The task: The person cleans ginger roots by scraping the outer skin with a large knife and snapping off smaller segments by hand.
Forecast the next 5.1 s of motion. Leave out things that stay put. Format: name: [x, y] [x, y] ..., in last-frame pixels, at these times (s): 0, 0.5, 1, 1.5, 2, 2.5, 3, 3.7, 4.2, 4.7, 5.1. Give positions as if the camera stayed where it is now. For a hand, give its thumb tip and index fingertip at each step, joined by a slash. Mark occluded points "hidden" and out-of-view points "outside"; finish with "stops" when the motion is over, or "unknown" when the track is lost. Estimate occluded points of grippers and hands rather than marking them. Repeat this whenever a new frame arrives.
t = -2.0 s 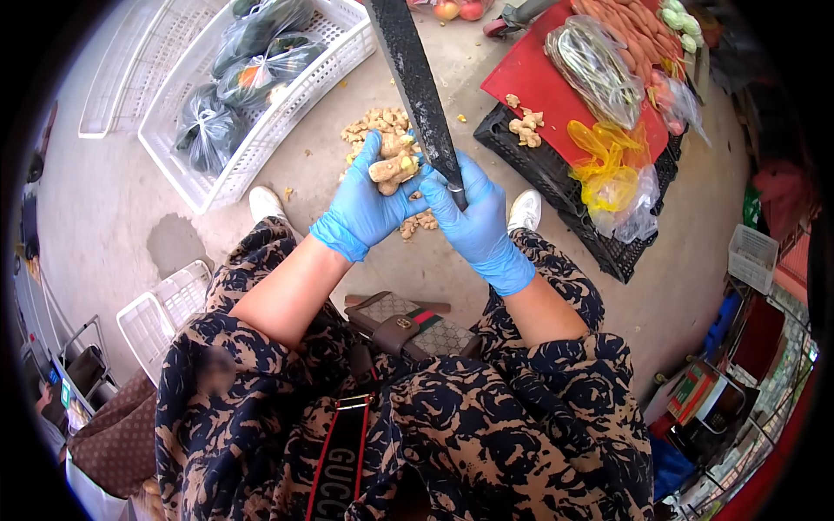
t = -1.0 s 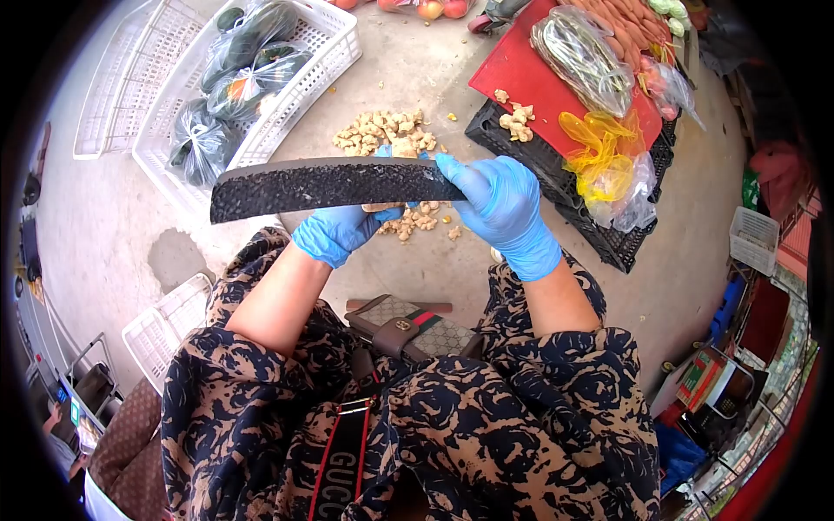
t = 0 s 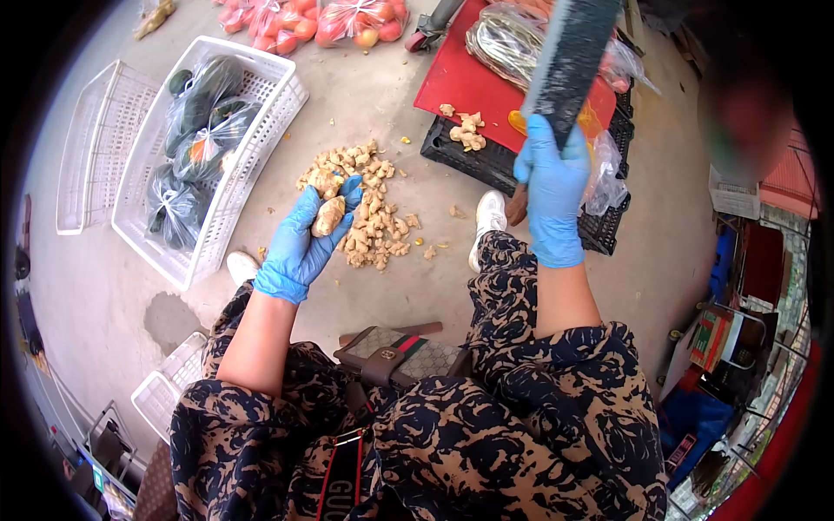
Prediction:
large black knife with wooden handle: [568, 78] [653, 166] [637, 162] [574, 112] [563, 105] [579, 109] [586, 118] [565, 109] [574, 112] [555, 111] [534, 105]
thick ginger root: [330, 215] [396, 198] [351, 123] [340, 115] stops
small branched ginger root: hidden hidden hidden [362, 140] [356, 145] [333, 131] stops
bunch of knobby ginger pieces: [468, 130] [468, 130] [468, 130] [468, 130] [468, 130] [468, 130] [473, 133] [334, 112] [325, 119] stops
left hand: [310, 185]/[342, 177] [396, 175]/[406, 176] [348, 109]/[355, 111] [360, 129]/[363, 130] [356, 132]/[357, 135] [428, 113]/[431, 87] [470, 134]/[477, 128] [341, 113]/[327, 103] [435, 106]/[446, 99] [402, 135]/[405, 117] [395, 211]/[399, 193]
right hand: [532, 121]/[528, 122] [628, 190]/[621, 189] [596, 184]/[588, 178] [522, 146]/[522, 151] [514, 156]/[520, 156] [534, 149]/[534, 150] [546, 153]/[543, 153] [523, 145]/[523, 155] [532, 152]/[534, 157] [512, 147]/[516, 152] [489, 140]/[491, 142]

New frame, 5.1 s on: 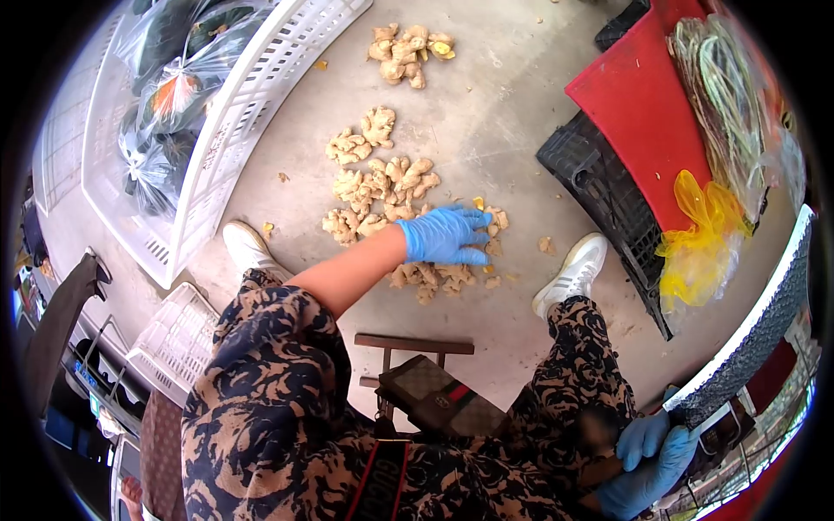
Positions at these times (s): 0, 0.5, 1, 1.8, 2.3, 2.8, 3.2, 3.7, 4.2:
large black knife with wooden handle: [756, 341] [729, 365] [612, 312] hidden hidden hidden hidden [660, 169] [660, 169]
knobby pale ginger root: [378, 126] [337, 205] [278, 374] [136, 434] [126, 417] [107, 448] [98, 466] [144, 458] [281, 472]
left hand: [476, 249]/[488, 216] [401, 161]/[390, 145] [292, 435]/[295, 396] [140, 481]/[144, 457] [129, 458]/[144, 432] unknown
right hand: [685, 431]/[686, 406] [638, 483]/[642, 450] [588, 391]/[602, 360] [583, 222]/[601, 200] [529, 268]/[535, 247] unknown

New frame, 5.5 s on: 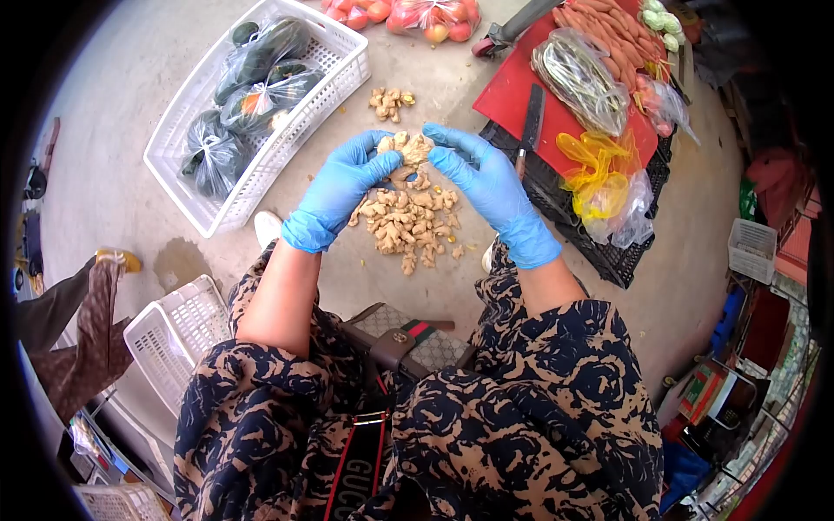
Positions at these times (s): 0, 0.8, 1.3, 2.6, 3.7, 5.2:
large black knife with wooden handle: [530, 126] [530, 126] [530, 126] [530, 126] [530, 126] [503, 86]
knobby pale ginger root: [407, 148] [396, 161] [397, 158] [359, 130] [382, 159] [299, 150]
left hand: [401, 156]/[408, 143] [402, 175]/[398, 157] [392, 162]/[402, 146] [340, 137]/[373, 130] [363, 150]/[394, 151] [280, 147]/[312, 151]
right hand: [436, 156]/[433, 134] [417, 167]/[426, 160] [467, 124]/[455, 116] [410, 159]/[413, 149] [395, 180]/[401, 171] [445, 149]/[447, 163]

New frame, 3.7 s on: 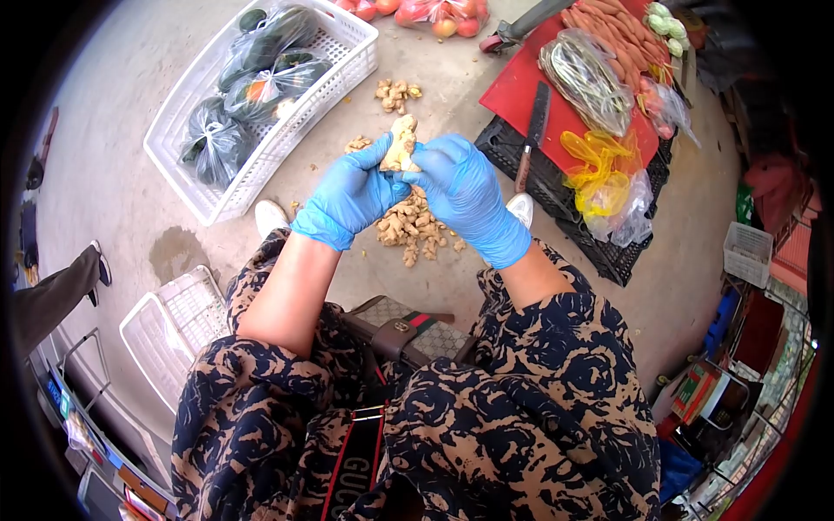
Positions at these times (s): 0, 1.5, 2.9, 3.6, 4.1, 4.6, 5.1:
large black knife with wooden handle: [534, 124] [524, 82] [359, 158] [384, 140] [459, 75] [443, 66] [392, 90]
knobby pale ginger root: [401, 146] [318, 132] [350, 127] [309, 127] [304, 131] [338, 122] [335, 123]
left hand: [381, 136]/[412, 139] [299, 129]/[332, 134] [330, 145]/[352, 148] [292, 131]/[321, 134] [287, 138]/[321, 119] [331, 142]/[328, 119] [335, 140]/[336, 128]
right hand: [415, 167]/[422, 159] [464, 140]/[464, 154] [440, 179]/[456, 172] [455, 173]/[465, 167] [474, 136]/[484, 150] [454, 134]/[463, 145] [432, 159]/[453, 165]

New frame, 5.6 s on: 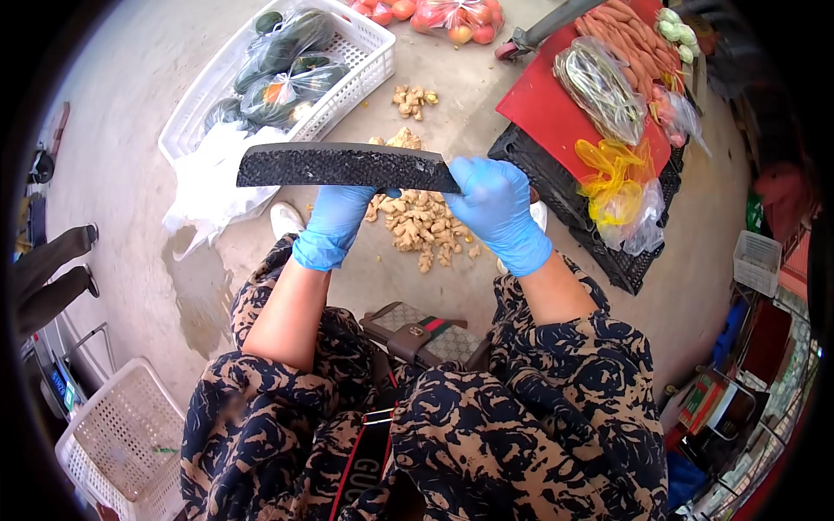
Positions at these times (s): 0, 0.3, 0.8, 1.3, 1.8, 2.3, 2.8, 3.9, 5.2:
large black knife with wooden handle: [362, 167] [366, 168] [442, 117] [352, 176] [410, 147] [576, 94] [534, 105] [569, 127] [548, 135]
knobby pale ginger root: [401, 143] [403, 154] [379, 151] [392, 148] [364, 160] [393, 181] [493, 193] [414, 103] hidden
large lumpy ginger root: hidden hidden hidden hidden hidden [377, 151] [377, 151] [377, 151] [368, 256]
left hand: [386, 167]/[387, 165] [390, 171]/[391, 170] [366, 154]/[384, 146] [363, 161]/[392, 162] [352, 160]/[383, 161] [405, 176]/[410, 178] [499, 178]/[506, 179] [367, 161]/[361, 149] [370, 317]/[364, 283]
right hand: [446, 186]/[462, 180] [444, 189]/[459, 184] [455, 158]/[473, 165] [443, 189]/[457, 183] [457, 180]/[467, 181] [552, 147]/[548, 159] [520, 171]/[521, 174] [569, 169]/[571, 171] [379, 310]/[380, 288]

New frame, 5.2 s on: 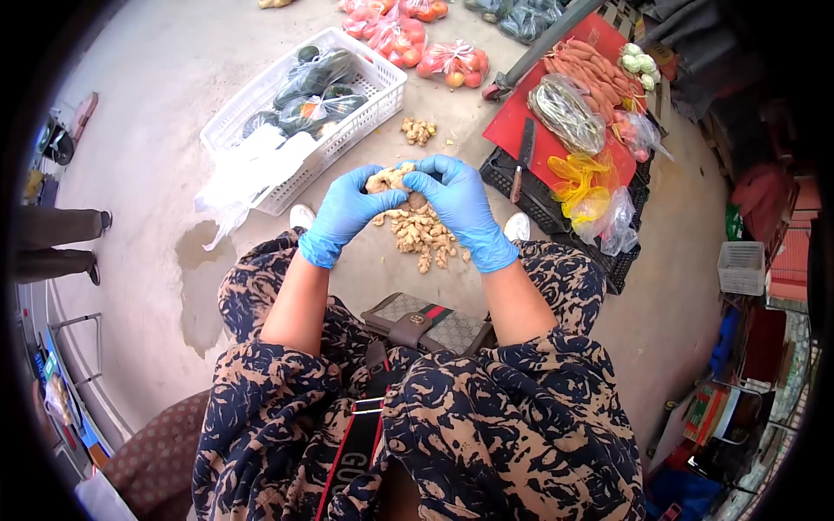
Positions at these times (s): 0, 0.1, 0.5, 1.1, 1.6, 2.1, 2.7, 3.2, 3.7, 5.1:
large lumpy ginger root: [394, 184] [394, 207] [392, 301] [410, 335] [419, 308] [399, 325] [401, 338] [411, 331] [393, 325] [401, 315]
left hand: [399, 190]/[395, 181] [384, 203]/[390, 198] [397, 314]/[422, 328] [420, 359]/[442, 365] [415, 347]/[431, 331] [398, 348]/[423, 354] [427, 352]/[423, 337] [438, 372]/[429, 361] [426, 358]/[423, 350] [418, 345]/[410, 326]
right hand: [408, 177]/[408, 171] [408, 201]/[409, 198] [437, 349]/[430, 347] [472, 379]/[450, 375] [432, 388]/[437, 351] [482, 350]/[452, 364] [444, 363]/[440, 346] [436, 335]/[432, 349] [432, 362]/[436, 347] [426, 350]/[425, 327]

